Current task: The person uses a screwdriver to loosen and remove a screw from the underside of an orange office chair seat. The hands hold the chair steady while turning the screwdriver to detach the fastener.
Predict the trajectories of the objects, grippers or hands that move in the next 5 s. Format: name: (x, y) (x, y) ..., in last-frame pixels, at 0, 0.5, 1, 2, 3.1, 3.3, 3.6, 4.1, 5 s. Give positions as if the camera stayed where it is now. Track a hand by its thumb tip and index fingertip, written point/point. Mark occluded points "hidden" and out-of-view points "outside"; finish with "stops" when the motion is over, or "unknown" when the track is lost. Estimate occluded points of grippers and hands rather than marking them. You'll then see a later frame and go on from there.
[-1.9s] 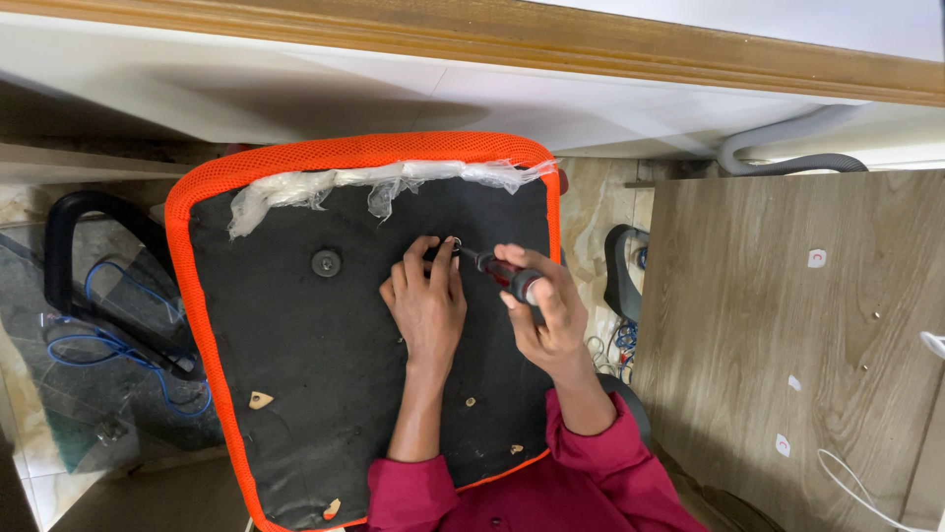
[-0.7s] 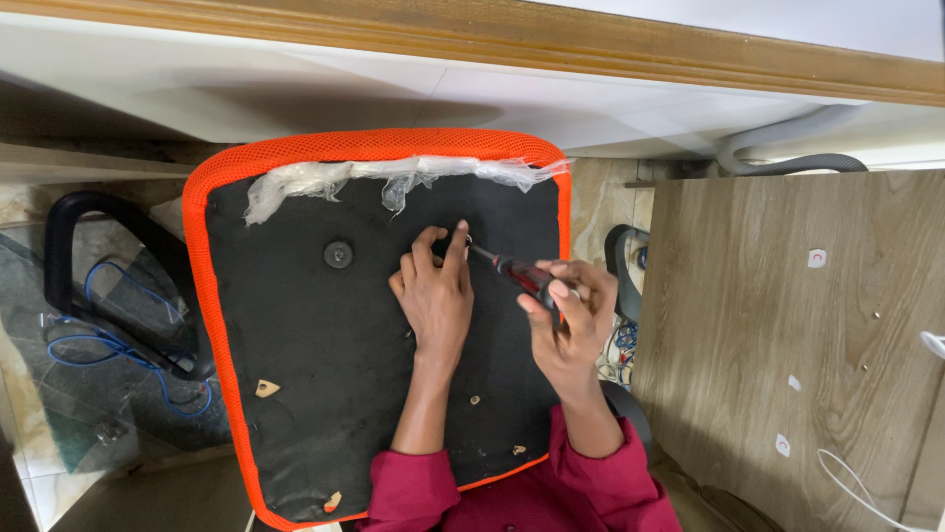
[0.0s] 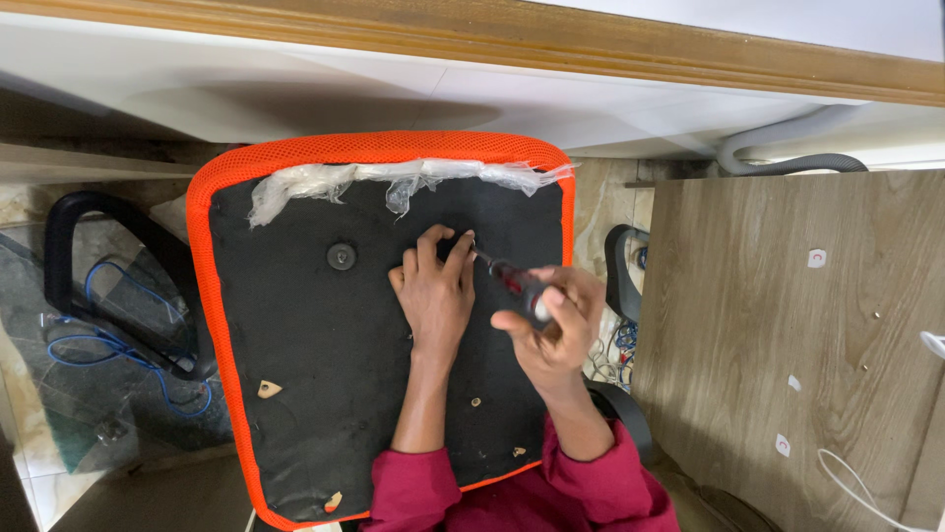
red and black screwdriver: (512, 281) (526, 269) (523, 274) (533, 272) (524, 271) (525, 272) (521, 273) (526, 274) (530, 280)
left hand: (470, 255)/(466, 234) (472, 253)/(464, 233) (472, 253)/(463, 233) (460, 271)/(456, 243) (462, 260)/(453, 245) (462, 260)/(454, 245) (464, 262)/(457, 248) (463, 263)/(459, 251) (464, 262)/(462, 235)
right hand: (501, 309)/(550, 289) (535, 290)/(569, 271) (525, 288)/(561, 274) (535, 289)/(585, 277) (538, 291)/(575, 274) (530, 292)/(569, 276) (524, 296)/(566, 280) (531, 297)/(568, 278) (537, 310)/(579, 289)

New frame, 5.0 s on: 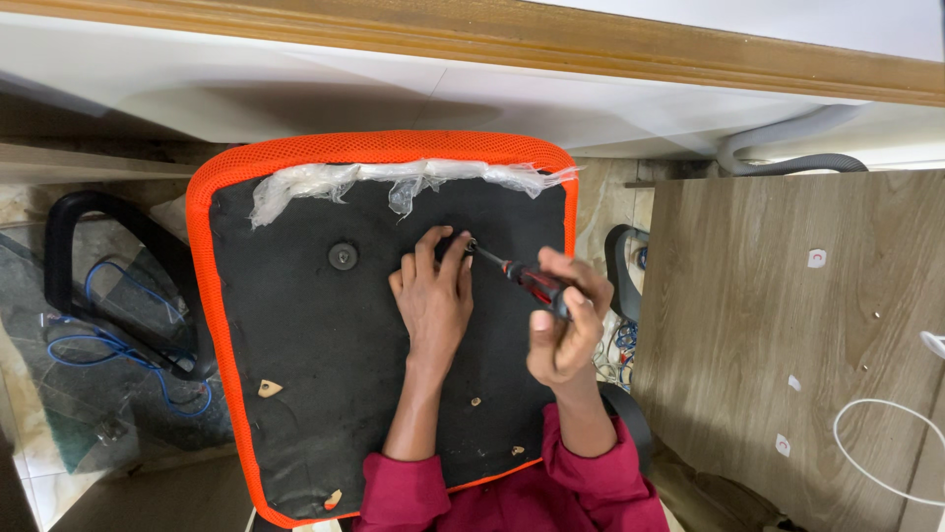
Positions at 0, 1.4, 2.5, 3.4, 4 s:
red and black screwdriver: (532, 279) (522, 268) (522, 263) stops
right hand: (538, 310)/(581, 289) (524, 291)/(568, 281) (512, 274)/(562, 268) (522, 279)/(561, 260) (525, 271)/(570, 252)

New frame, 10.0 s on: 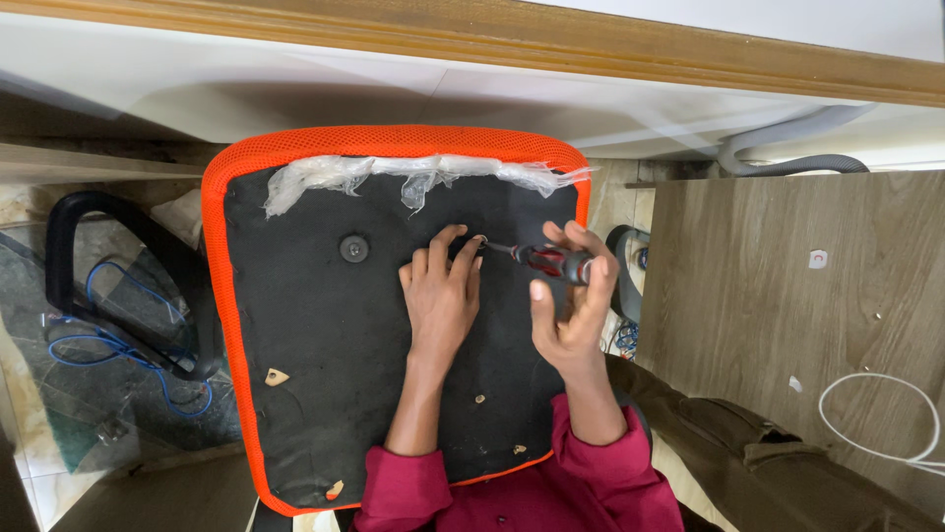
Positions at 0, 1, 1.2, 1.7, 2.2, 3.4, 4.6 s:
red and black screwdriver: (540, 259) (532, 258) (527, 252) (528, 254) (539, 263) (509, 294) (552, 282)
right hand: (540, 277)/(595, 263) (516, 264)/(571, 249) (522, 267)/(569, 250) (521, 270)/(571, 258) (530, 276)/(595, 268) (483, 272)/(495, 309) (541, 262)/(552, 307)

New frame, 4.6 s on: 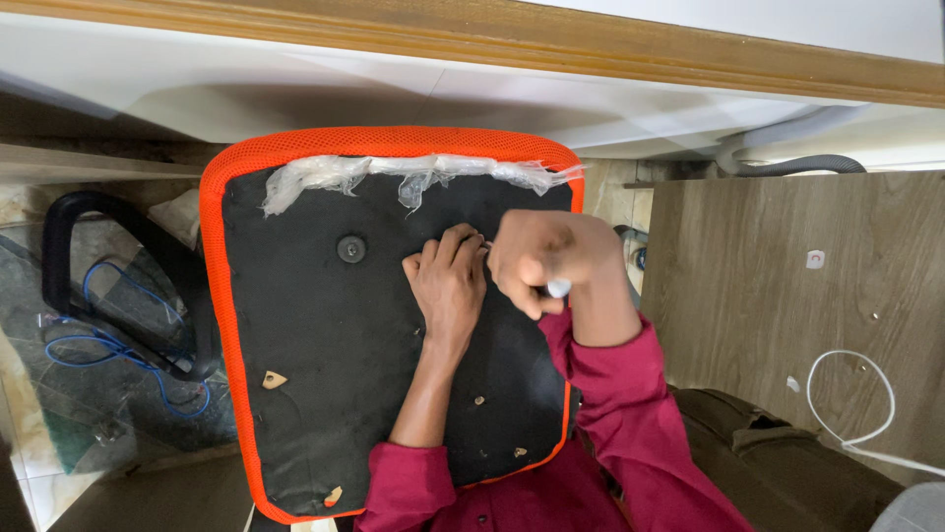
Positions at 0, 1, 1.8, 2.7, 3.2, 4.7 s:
red and black screwdriver: (549, 281) (532, 236) (531, 240) (533, 249) (534, 255) (533, 228)
right hand: (538, 262)/(549, 306) (595, 183)/(539, 222) (576, 197)/(521, 224) (502, 242)/(474, 265) (551, 216)/(493, 248) (571, 192)/(526, 211)

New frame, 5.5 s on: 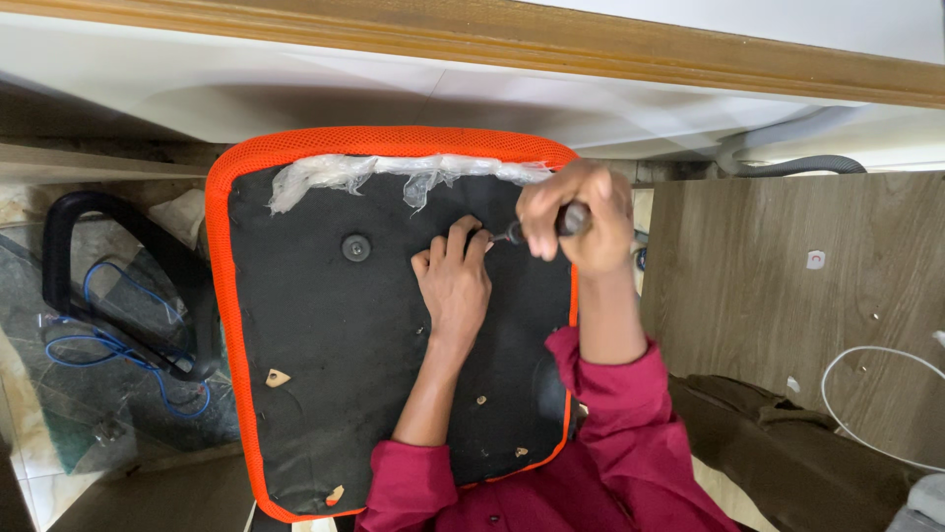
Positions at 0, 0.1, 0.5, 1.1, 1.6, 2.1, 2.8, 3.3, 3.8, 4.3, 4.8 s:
red and black screwdriver: (537, 228) (541, 237) (534, 255) (532, 255) (530, 256) (529, 251) (534, 229) (528, 228) (528, 227) (527, 240) (534, 249)
right hand: (616, 179)/(553, 229) (603, 185)/(547, 247) (573, 218)/(521, 246) (512, 262)/(479, 272) (583, 220)/(530, 241) (562, 215)/(514, 238) (593, 187)/(548, 215) (583, 181)/(542, 212) (589, 190)/(542, 219) (591, 209)/(533, 228) (624, 228)/(561, 243)

